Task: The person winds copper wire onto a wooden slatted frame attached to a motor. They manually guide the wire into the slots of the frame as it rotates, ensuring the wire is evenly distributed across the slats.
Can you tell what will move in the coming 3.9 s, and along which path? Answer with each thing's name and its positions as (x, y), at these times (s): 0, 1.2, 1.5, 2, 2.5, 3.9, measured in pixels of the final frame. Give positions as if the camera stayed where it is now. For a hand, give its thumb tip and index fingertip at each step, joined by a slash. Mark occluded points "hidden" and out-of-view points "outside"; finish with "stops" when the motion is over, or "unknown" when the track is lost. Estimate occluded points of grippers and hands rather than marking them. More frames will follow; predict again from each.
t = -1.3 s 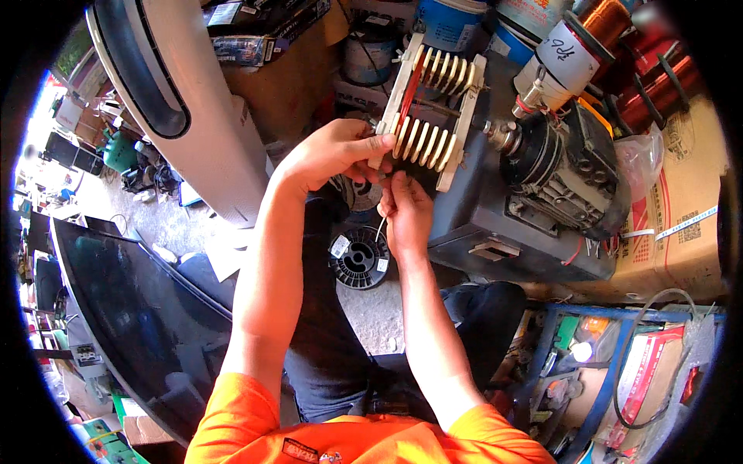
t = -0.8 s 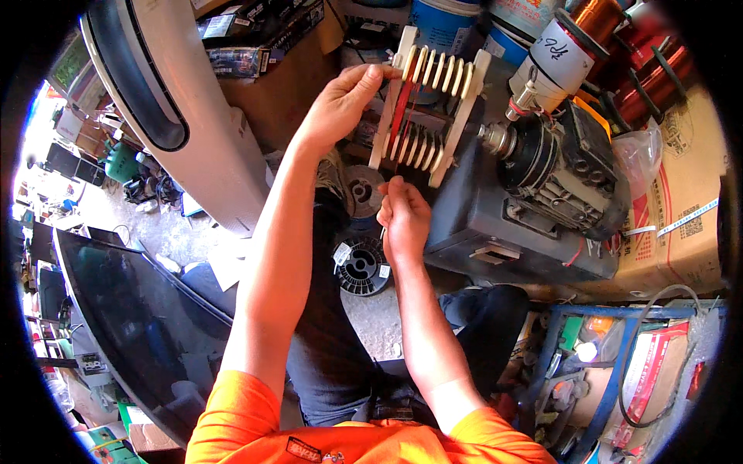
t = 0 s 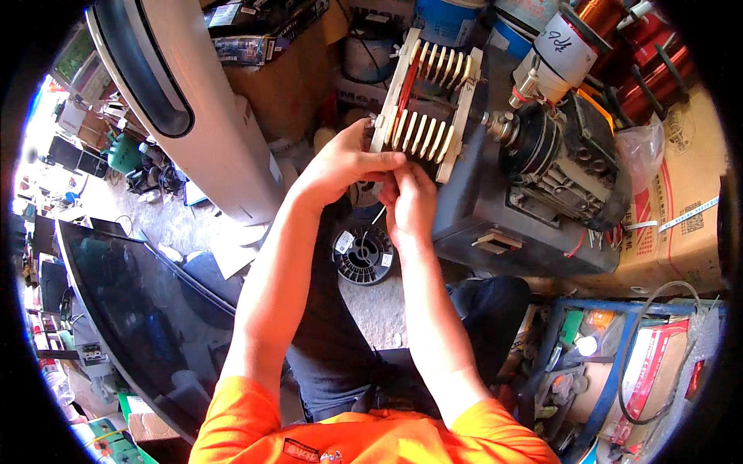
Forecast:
copper wire with white guide sleeve: (389, 195) (387, 187) (391, 176) (395, 172) stops
left hand: (403, 155)/(396, 132) (388, 173)/(381, 158) (392, 177)/(386, 164) (397, 183)/(384, 198) stops
right hand: (402, 157)/(388, 166) (385, 198)/(379, 208) (387, 198)/(382, 212) (393, 191)/(385, 205) stops

